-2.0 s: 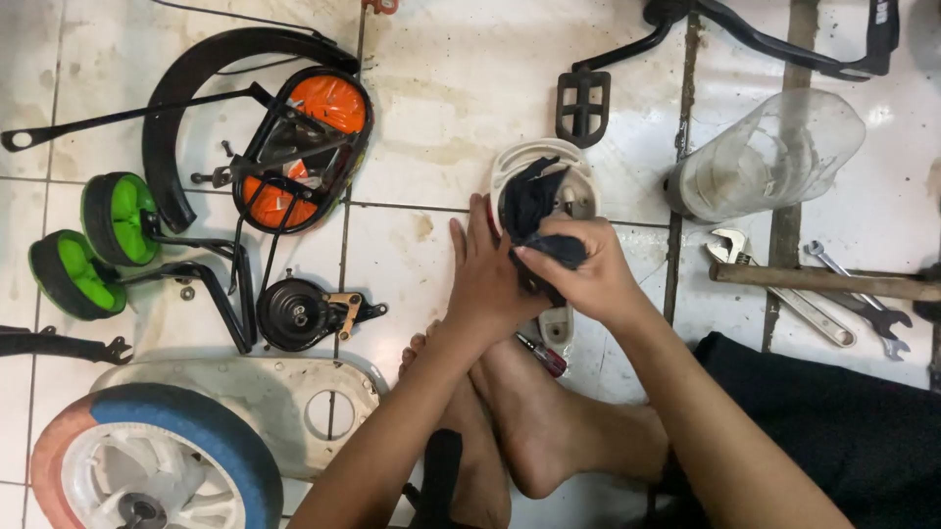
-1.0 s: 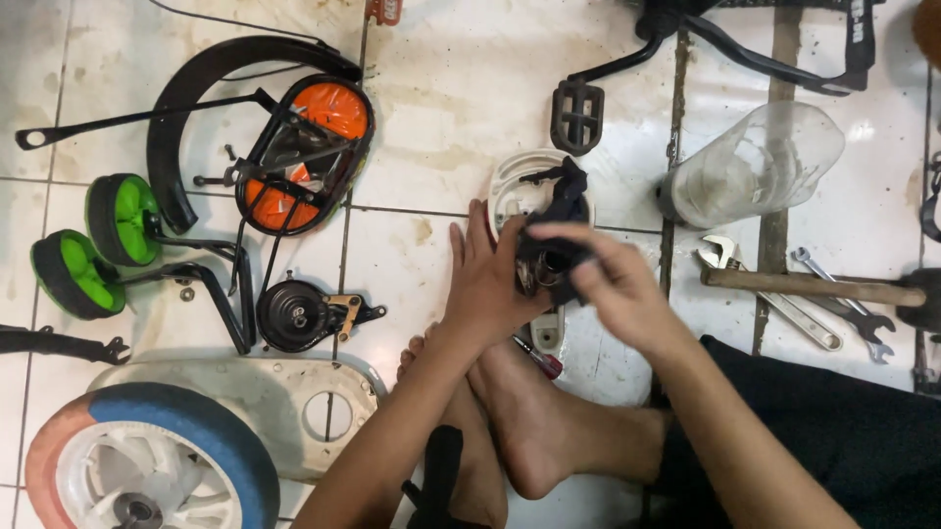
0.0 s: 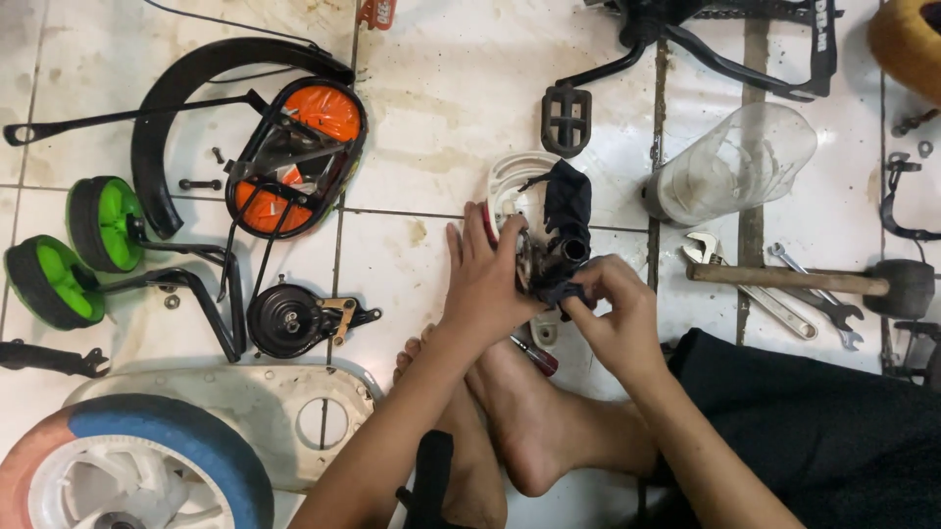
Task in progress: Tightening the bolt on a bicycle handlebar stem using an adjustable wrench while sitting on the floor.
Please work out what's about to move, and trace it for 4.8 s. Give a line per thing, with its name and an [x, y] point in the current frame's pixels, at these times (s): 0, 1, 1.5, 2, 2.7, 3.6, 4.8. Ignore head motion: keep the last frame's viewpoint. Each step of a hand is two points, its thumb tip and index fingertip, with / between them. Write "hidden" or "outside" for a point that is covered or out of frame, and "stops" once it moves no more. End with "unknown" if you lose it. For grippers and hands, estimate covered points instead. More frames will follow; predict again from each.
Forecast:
pink and white bicycle saddle with seat post: [534, 240] [533, 247] [533, 247] [542, 235] [537, 241] [539, 272] [578, 264]
dark cleaning cloth: [566, 228] [567, 267] [579, 275] [587, 263] [614, 277] [704, 268] [656, 272]
left hand: [546, 308]/[527, 223] [416, 388]/[426, 322] [427, 285]/[464, 243] [497, 282]/[583, 207] [533, 300]/[585, 201] [609, 313]/[526, 238] [610, 338]/[569, 235]
right hand: [566, 290]/[574, 284] [548, 307]/[577, 297] [576, 320]/[586, 299] [577, 292]/[592, 262] [607, 294]/[619, 257] [690, 267]/[708, 237] [643, 273]/[641, 245]

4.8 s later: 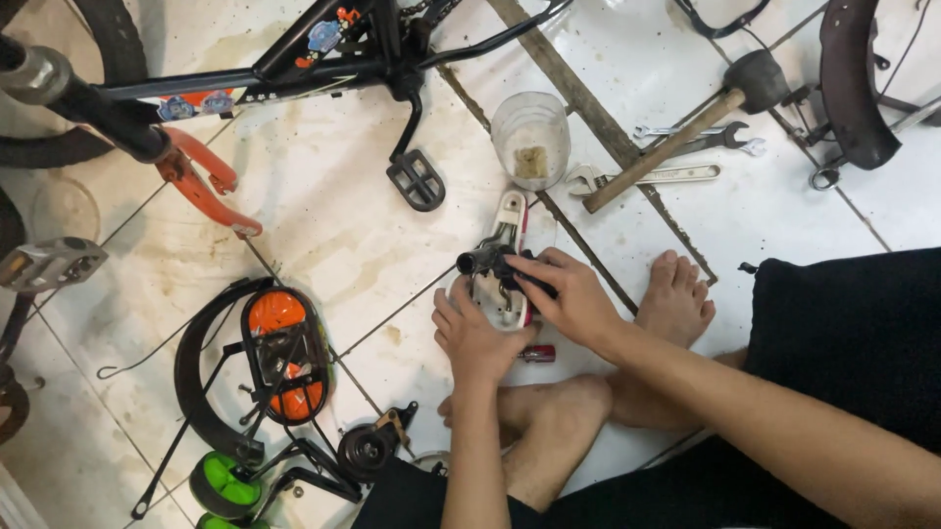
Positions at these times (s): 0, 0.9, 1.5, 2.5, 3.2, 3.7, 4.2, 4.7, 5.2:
pink and white bicycle saddle with seat post: [501, 275] [500, 272] [501, 273] [504, 291] [500, 324] [499, 328] [501, 324] [499, 314] [494, 301]
dark cleaning cloth: [529, 272] [536, 290] [544, 265] [550, 270] [532, 272] [540, 300] [547, 233] [556, 281] [567, 316]
left hand: [540, 333]/[467, 280] [528, 338]/[472, 279] [542, 339]/[475, 282] [543, 311]/[489, 311] [522, 349]/[482, 315] [519, 349]/[485, 324] [522, 350]/[487, 328] [524, 353]/[495, 339] [526, 335]/[513, 309]
right hand: [521, 280]/[506, 263] [517, 299]/[525, 293] [527, 262]/[527, 246] [538, 288]/[525, 279] [538, 287]/[516, 288] [551, 319]/[513, 310] [536, 255]/[512, 236] [531, 274]/[525, 245] [551, 316]/[544, 305]

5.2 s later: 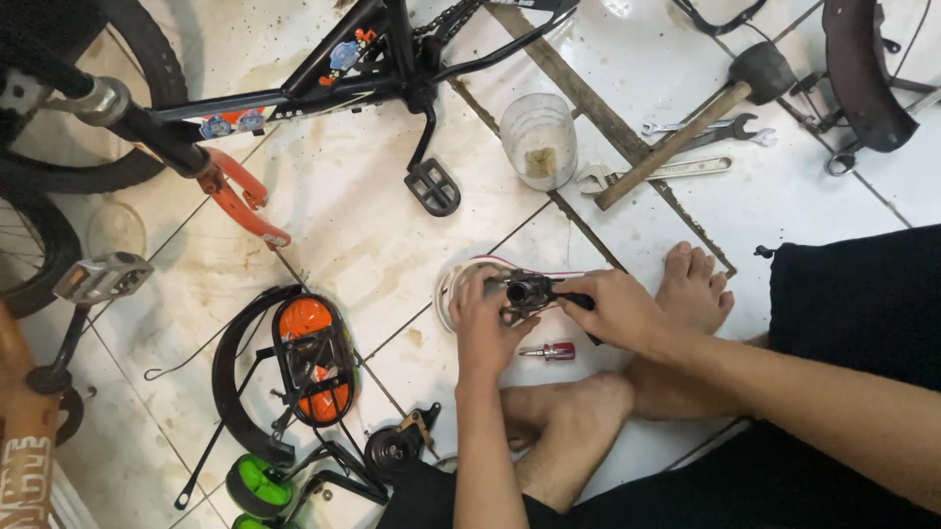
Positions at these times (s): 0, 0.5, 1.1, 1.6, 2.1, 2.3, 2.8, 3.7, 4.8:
pink and white bicycle saddle with seat post: [507, 295] [508, 295] [504, 305] [478, 298] [492, 277] [503, 279] [490, 287] [489, 294] [492, 297]
dark cleaning cloth: [578, 303] [570, 294] [572, 306] [578, 326] [522, 314] [541, 340] [538, 343] [503, 322] [515, 315]
left hand: [538, 324]/[524, 299] [507, 300]/[498, 283] [466, 296]/[434, 291] [443, 305]/[429, 310] [475, 285]/[458, 340] [503, 284]/[478, 309] [540, 301]/[472, 268] [484, 314]/[472, 290] [487, 317]/[480, 287]
right hand: [562, 303]/[555, 293] [567, 297]/[563, 290] [561, 308]/[555, 305] [545, 299]/[541, 293] [497, 306]/[496, 297] [518, 323]/[519, 318] [517, 326]/[514, 335] [504, 342]/[503, 314] [519, 355]/[518, 309]

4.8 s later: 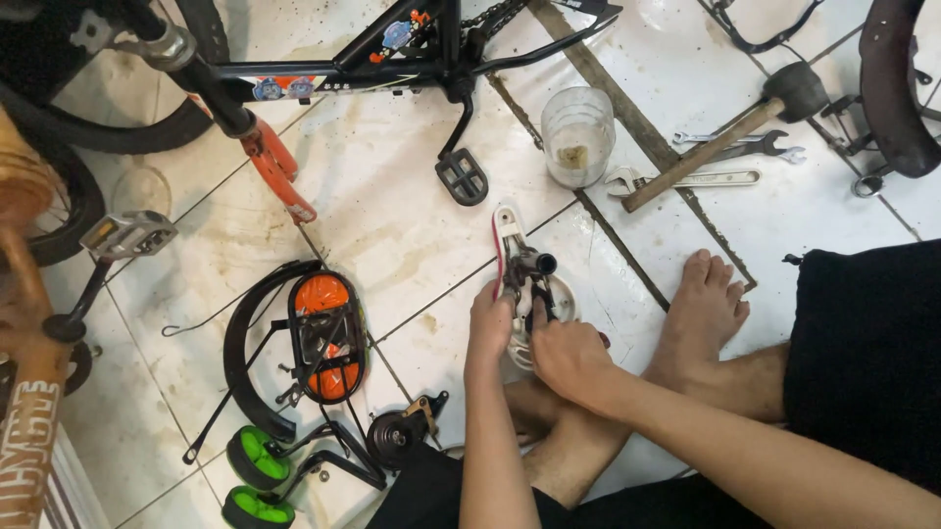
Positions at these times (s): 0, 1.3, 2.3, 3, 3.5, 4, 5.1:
dark cleaning cloth: [540, 309] [538, 312] [541, 320] [557, 318] [559, 331] [550, 340] [564, 336]
right hand: [541, 348]/[543, 303] [536, 325]/[539, 284] [542, 332]/[531, 301] [561, 329]/[556, 285] [548, 305]/[553, 281] [543, 324]/[544, 285] [546, 307]/[548, 279]

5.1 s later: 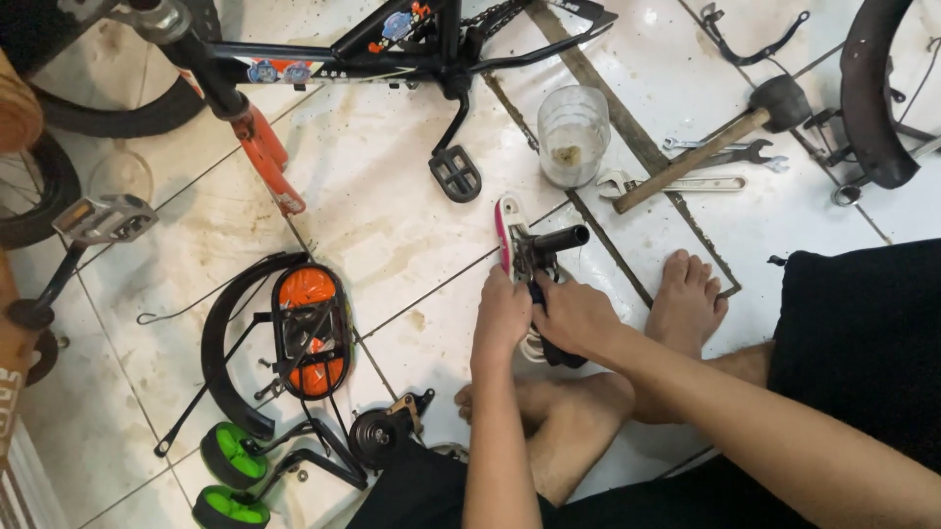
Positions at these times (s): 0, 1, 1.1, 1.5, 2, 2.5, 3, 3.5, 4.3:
pink and white bicycle saddle with seat post: [520, 272] [525, 276] [527, 275] [519, 273] [518, 269] [506, 271] [502, 270] [496, 273] [479, 290]
dark cleaning cloth: [553, 332] [563, 329] [559, 327] [539, 324] [549, 330] [541, 334] [566, 270] [583, 243] [589, 218]
left hand: [514, 285]/[500, 269] [521, 289]/[501, 262] [512, 283]/[498, 253] [498, 294]/[491, 255] [495, 289]/[492, 251] [481, 289]/[477, 254] [544, 293]/[489, 251] [539, 304]/[485, 250] [522, 284]/[493, 259]
right hand: [536, 303]/[538, 276] [567, 331]/[540, 290] [564, 330]/[543, 286] [527, 327]/[528, 299] [516, 292]/[518, 267] [551, 343]/[529, 304] [584, 255]/[578, 237] [627, 229]/[641, 176] [581, 226]/[576, 209]

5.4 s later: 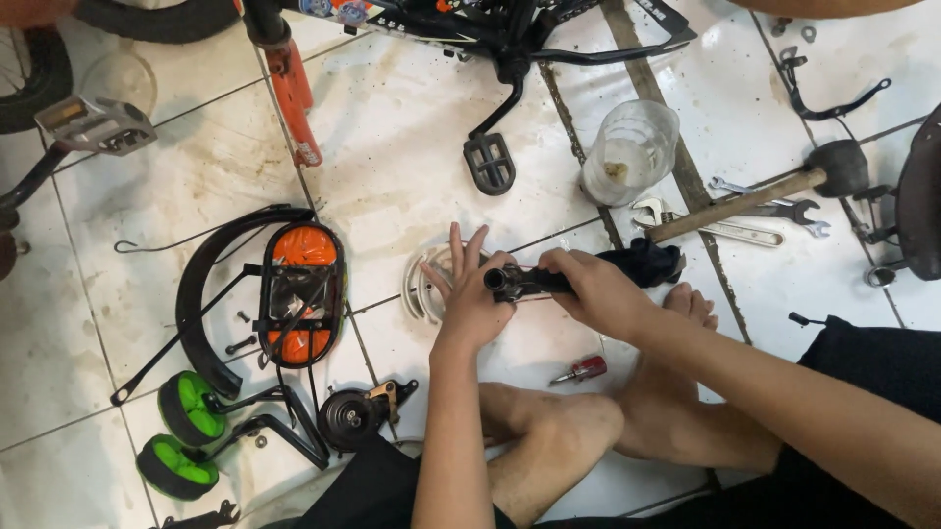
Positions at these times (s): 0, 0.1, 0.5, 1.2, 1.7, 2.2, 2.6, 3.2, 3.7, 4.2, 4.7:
dark cleaning cloth: [625, 267] [622, 269] [629, 264] [622, 264] [626, 267] [638, 286] [637, 293] [598, 311] [582, 308] [593, 306] [560, 301]
left hand: [509, 305]/[518, 272] [508, 305]/[516, 271] [502, 303]/[515, 268] [497, 300]/[514, 267] [512, 304]/[517, 267] [536, 319]/[514, 264] [528, 319]/[497, 242] [523, 323]/[495, 242] [507, 318]/[497, 264] [513, 309]/[505, 260] [521, 308]/[502, 257]
right hand: [555, 292]/[544, 269] [546, 295]/[534, 280] [548, 298]/[527, 289] [544, 299]/[544, 291] [546, 305]/[540, 297] [566, 317]/[543, 298] [578, 321]/[543, 295] [583, 314]/[541, 300] [590, 306]/[545, 293] [583, 300]/[568, 290] [561, 291]/[528, 272]

